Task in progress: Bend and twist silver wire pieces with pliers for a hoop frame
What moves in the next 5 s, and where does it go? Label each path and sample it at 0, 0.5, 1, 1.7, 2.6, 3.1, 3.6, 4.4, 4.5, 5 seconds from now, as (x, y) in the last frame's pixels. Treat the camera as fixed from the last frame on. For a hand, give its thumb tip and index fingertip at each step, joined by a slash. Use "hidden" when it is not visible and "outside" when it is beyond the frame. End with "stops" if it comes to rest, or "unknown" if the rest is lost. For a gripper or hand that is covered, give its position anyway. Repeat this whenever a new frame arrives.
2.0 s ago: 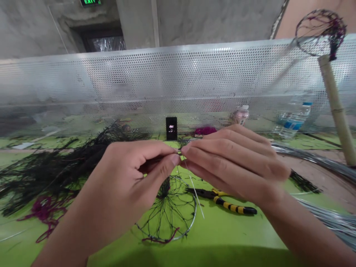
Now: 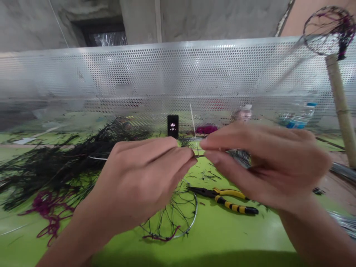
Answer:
long curved silver wire: (199, 156) (200, 167) (201, 161) (189, 151) (196, 155) (194, 158) (194, 157) (189, 152) stops
left hand: (191, 157)/(182, 167) (187, 167)/(177, 183) (187, 164)/(182, 177) (186, 153)/(180, 163) (189, 159)/(184, 164) (191, 160)/(176, 176) (189, 160)/(182, 170) (185, 154)/(171, 172) (186, 154)/(170, 171) (187, 154)/(177, 166)

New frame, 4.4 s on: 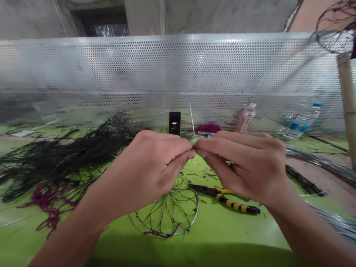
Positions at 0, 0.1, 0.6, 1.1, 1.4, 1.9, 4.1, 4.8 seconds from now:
long curved silver wire: (196, 148) (197, 148) (196, 146) (196, 145) (197, 145) (196, 149) (196, 183) (198, 200)
left hand: (192, 151)/(176, 169) (193, 151)/(175, 168) (194, 151)/(182, 163) (185, 149)/(181, 152) (181, 147)/(180, 153) (179, 151)/(180, 157) (189, 184)/(192, 181) (189, 204)/(193, 201)
right hand: (204, 155)/(196, 156) (203, 154)/(193, 154) (207, 153)/(192, 150) (199, 146)/(196, 152) (202, 147)/(198, 155) (196, 155)/(205, 166) (209, 187)/(203, 183) (202, 198)/(198, 204)

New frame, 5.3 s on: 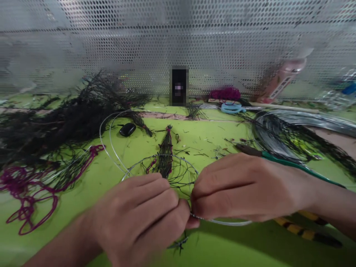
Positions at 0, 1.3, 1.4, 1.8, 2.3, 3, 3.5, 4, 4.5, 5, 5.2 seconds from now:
long curved silver wire: (193, 214) (198, 191) (200, 192) (210, 194) hidden hidden hidden hidden hidden hidden hidden
right hand: (207, 212)/(199, 217) (216, 199)/(207, 197) (215, 198)/(207, 196) (217, 191)/(215, 202) unknown

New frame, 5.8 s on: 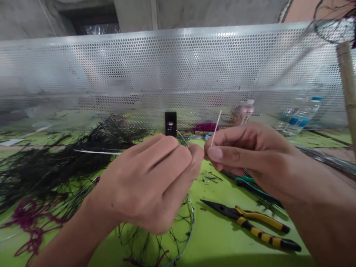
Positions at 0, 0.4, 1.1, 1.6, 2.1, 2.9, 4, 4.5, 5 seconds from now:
long curved silver wire: (203, 156) (208, 159) (201, 156) (198, 148) (196, 152) (205, 105) (163, 55) (182, 91) (148, 146)
right hand: (207, 152)/(209, 167) (207, 158)/(215, 172) (195, 163)/(210, 173) (203, 144)/(198, 137) (208, 158)/(192, 167) (227, 134)/(221, 147) (217, 175)/(217, 158) (276, 108)/(281, 99) (211, 154)/(211, 148)

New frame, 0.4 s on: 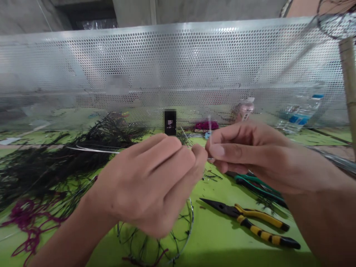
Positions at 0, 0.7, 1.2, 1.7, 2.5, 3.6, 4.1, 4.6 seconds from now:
long curved silver wire: (207, 158) (200, 155) (197, 146) (195, 151) (205, 102) (161, 47) (181, 87) (146, 145)
right hand: (206, 157)/(215, 171) (195, 162)/(210, 172) (203, 142)/(197, 135) (207, 157)/(191, 166) (228, 132)/(221, 145) (217, 173)/(216, 156) (276, 106)/(282, 97) (210, 153)/(210, 146)

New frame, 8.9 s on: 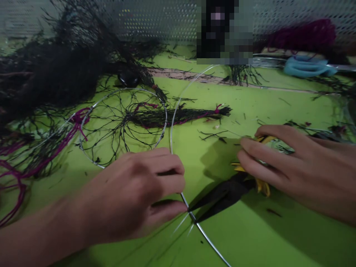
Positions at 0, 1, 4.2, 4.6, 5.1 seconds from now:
long curved silver wire: (172, 151) (180, 153) (180, 155) (181, 157) (181, 159)
yellow and black pliers: (244, 182) (256, 191) hidden (263, 194) (261, 192)
left hand: (184, 205)/(175, 197) (187, 206)/(181, 201) (189, 208)/(177, 204) (193, 209)/(177, 205) (190, 209)/(178, 205)
right hand: (274, 169)/(233, 163) (313, 179)/(250, 161) unknown

